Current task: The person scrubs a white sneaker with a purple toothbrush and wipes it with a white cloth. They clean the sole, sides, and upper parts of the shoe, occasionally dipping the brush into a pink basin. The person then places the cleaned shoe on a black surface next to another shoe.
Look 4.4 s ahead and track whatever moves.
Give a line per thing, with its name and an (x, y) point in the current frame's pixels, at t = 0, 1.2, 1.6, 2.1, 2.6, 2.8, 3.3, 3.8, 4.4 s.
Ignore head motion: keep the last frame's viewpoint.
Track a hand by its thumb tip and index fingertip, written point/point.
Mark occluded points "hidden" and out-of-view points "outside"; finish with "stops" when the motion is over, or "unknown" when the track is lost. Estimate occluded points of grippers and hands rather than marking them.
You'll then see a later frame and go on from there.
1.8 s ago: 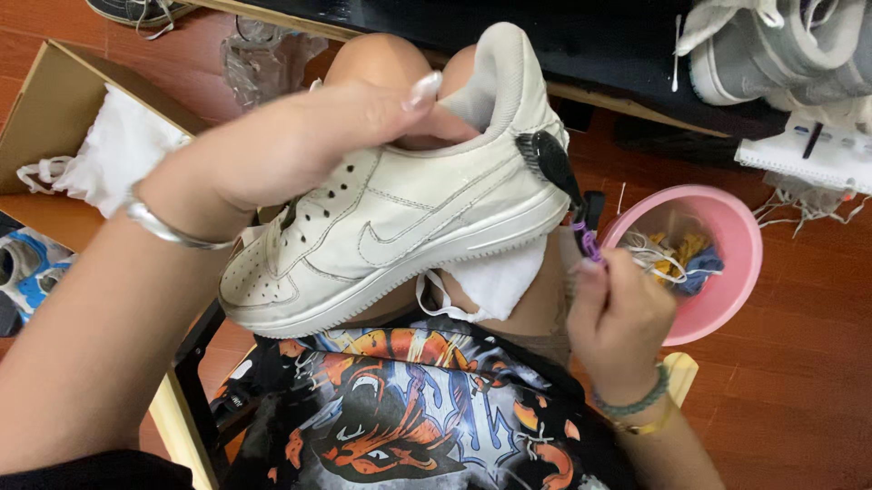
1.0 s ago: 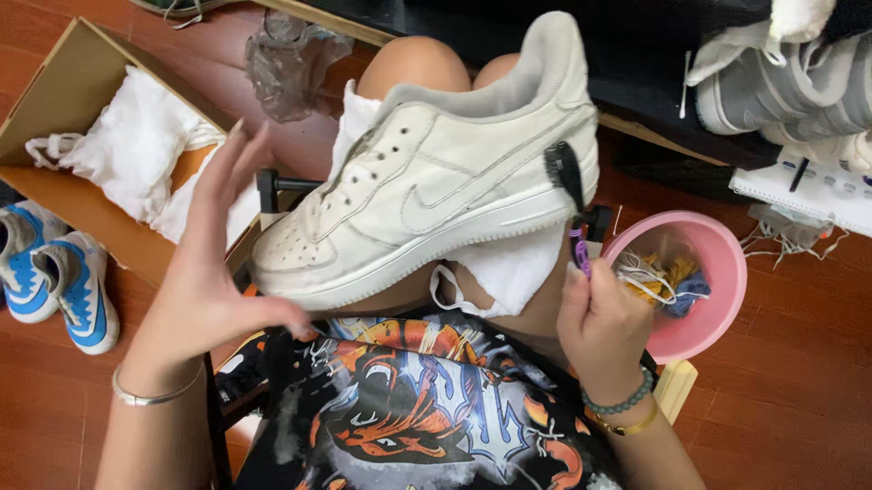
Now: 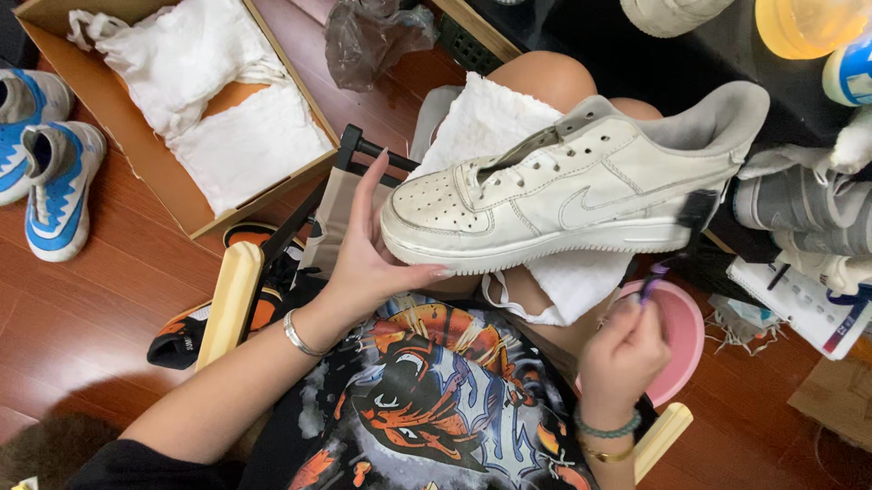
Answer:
white sneaker: (565, 188) (561, 189) (559, 203) (564, 203) (550, 201) (550, 206) (545, 198) (518, 208) (511, 251)
purple and black toothbrush: (668, 261) (583, 248) (619, 243) (603, 246) (663, 253) (671, 243) (627, 241) outside outside
clear jar of orange-brown liquid: (807, 24) (807, 24) (807, 24) (807, 24) (807, 24) (807, 24) (807, 24) (807, 24) outside
left hand: (441, 273)/(383, 152) (450, 278)/(402, 152) (455, 283)/(407, 155) (457, 285)/(407, 160) (456, 281)/(406, 161) (457, 281)/(407, 164) (455, 274)/(408, 156) (419, 258)/(408, 189) (429, 274)/(417, 183)
right hand: (622, 304)/(608, 317) (591, 286)/(590, 302) (582, 305)/(586, 313) (583, 301)/(594, 311) (625, 290)/(620, 312) (614, 300)/(615, 318) (613, 279)/(613, 298) (825, 187)/(837, 198) outside

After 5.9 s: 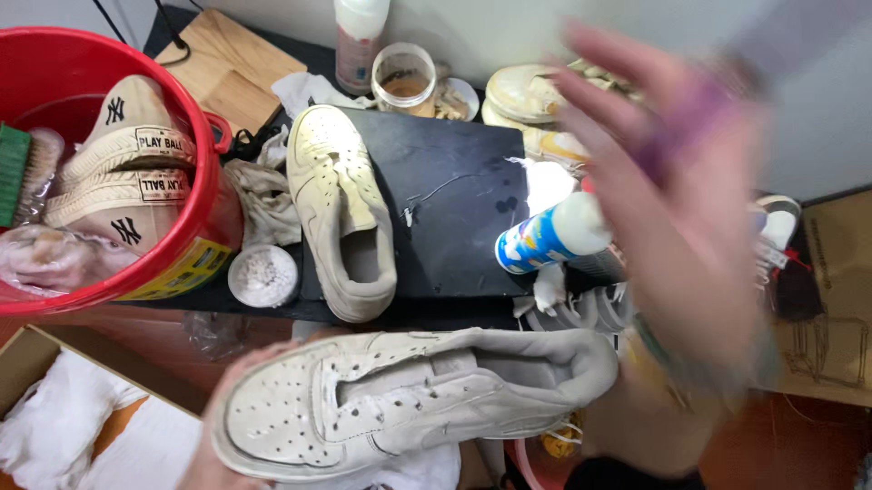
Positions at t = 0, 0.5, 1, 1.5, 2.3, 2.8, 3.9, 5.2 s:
white sneaker: (409, 399) (411, 351) (551, 262) (503, 264) (484, 243) stops
purple and black toothbrush: (695, 116) (639, 247) (675, 334) (679, 385) (631, 32) (543, 35) (661, 246) (612, 196)
stained white cloth with straps: (395, 472) (395, 472) (395, 472) (395, 472) (395, 472) (371, 436) (468, 111) hidden
blue and white cleaner bottle: (556, 231) (577, 244) (683, 294) (622, 315) (549, 59) (491, 77) (520, 97) (520, 97)
left hand: (264, 437)/(279, 348) (288, 418)/(302, 272) (442, 203)/(488, 122) (493, 180)/(503, 135) (381, 401)/(390, 347) (314, 472)/(319, 429) (455, 132)/(453, 75) unknown
right hand: (598, 160)/(622, 95) (549, 265)/(610, 216) (617, 300)/(636, 287) (584, 321)/(632, 334) (541, 55)/(592, 31) (485, 90)/(526, 69) (601, 264)/(599, 263) (606, 221)/(575, 241)

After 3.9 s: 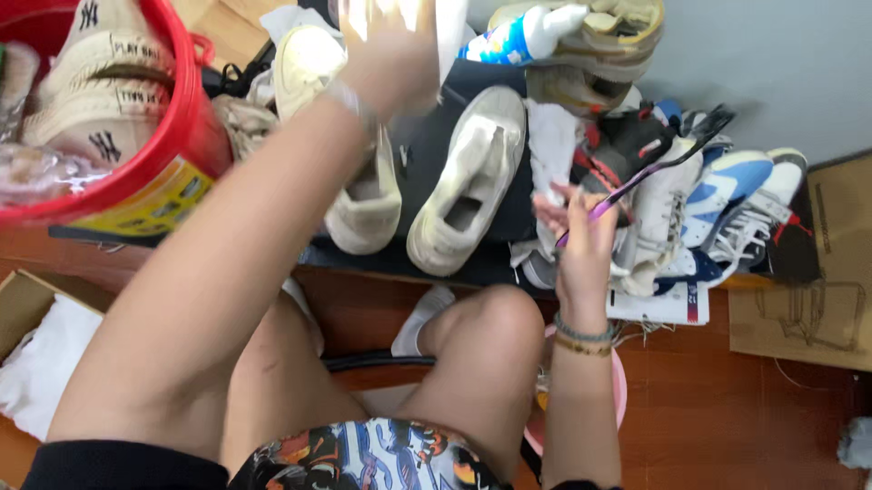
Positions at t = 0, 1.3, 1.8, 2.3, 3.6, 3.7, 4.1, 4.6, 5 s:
white sneaker: (467, 180) (467, 180) (467, 180) (467, 180) (450, 218) (457, 218) (457, 205) (447, 207) (449, 206)
purple and black toothbrush: (640, 177) (596, 132) (581, 133) (590, 122) (474, 177) (505, 146) (514, 138) (491, 198) (499, 186)
stained white cloth with straps: (443, 34) hidden (281, 12) (290, 4) (290, 4) (290, 4) (290, 4) hidden hidden
right hand: (580, 198)/(578, 199) (589, 158)/(557, 179) (574, 156)/(547, 174) (580, 156)/(553, 173) (513, 188)/(515, 190) (524, 168)/(535, 181) (525, 165)/(540, 178) (525, 214)/(521, 215) (534, 208)/(539, 211)

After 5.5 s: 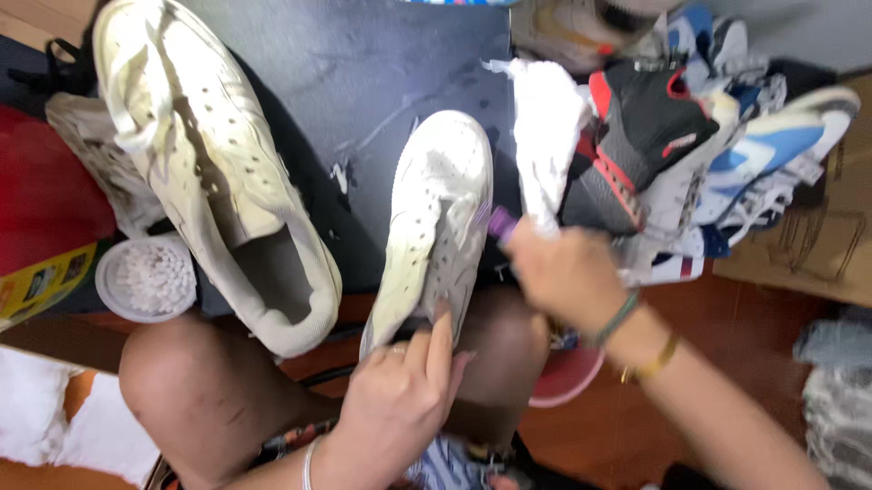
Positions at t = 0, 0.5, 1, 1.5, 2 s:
white sneaker: (433, 238) (440, 251) (455, 268) (456, 273) (438, 250)
purple and black toothbrush: (490, 214) (540, 179) (516, 257) (551, 230) (589, 220)
left hand: (461, 361)/(444, 301) (436, 384)/(450, 324) (447, 400)/(463, 343) (440, 384)/(460, 344) (440, 393)/(463, 356)
right hand: (528, 243)/(536, 241) (567, 223)/(579, 236) (540, 288)/(545, 295) (562, 269)/(570, 279) (570, 257)/(567, 273)

